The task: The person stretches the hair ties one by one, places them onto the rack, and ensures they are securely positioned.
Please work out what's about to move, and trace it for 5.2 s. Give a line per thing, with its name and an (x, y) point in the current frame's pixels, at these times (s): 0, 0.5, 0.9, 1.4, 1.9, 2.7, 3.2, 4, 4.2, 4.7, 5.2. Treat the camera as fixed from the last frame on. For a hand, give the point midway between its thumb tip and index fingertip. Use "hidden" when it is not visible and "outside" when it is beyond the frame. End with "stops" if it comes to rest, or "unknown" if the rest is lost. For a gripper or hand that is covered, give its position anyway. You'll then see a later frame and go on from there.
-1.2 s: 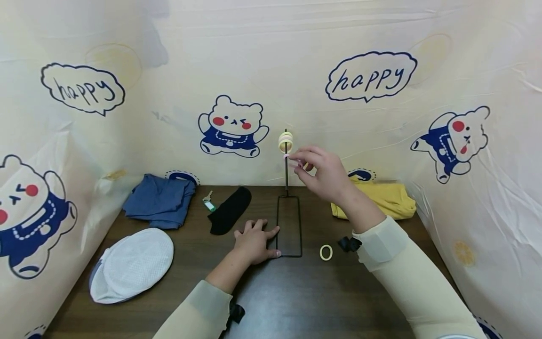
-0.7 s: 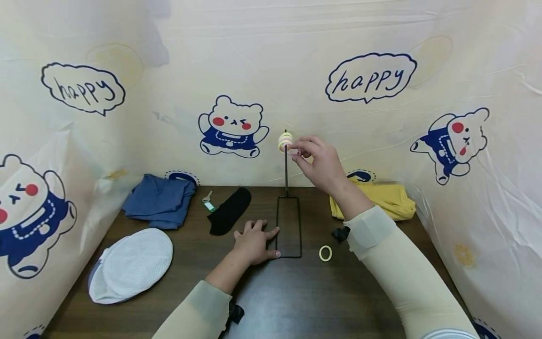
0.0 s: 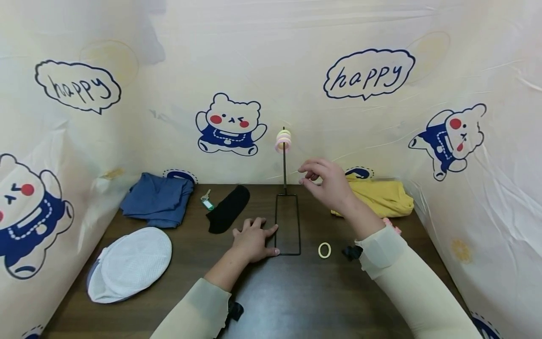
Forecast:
pale yellow hair tie: (324, 250) (324, 250) (324, 250) (324, 250) (324, 249) (317, 239) (307, 226) (289, 202) (288, 194) (288, 179) (285, 159)
right hand: (291, 177) (302, 206) (309, 229) (313, 246) (315, 248) (310, 238) (302, 225) (287, 203) (286, 195) (284, 180) (280, 160)

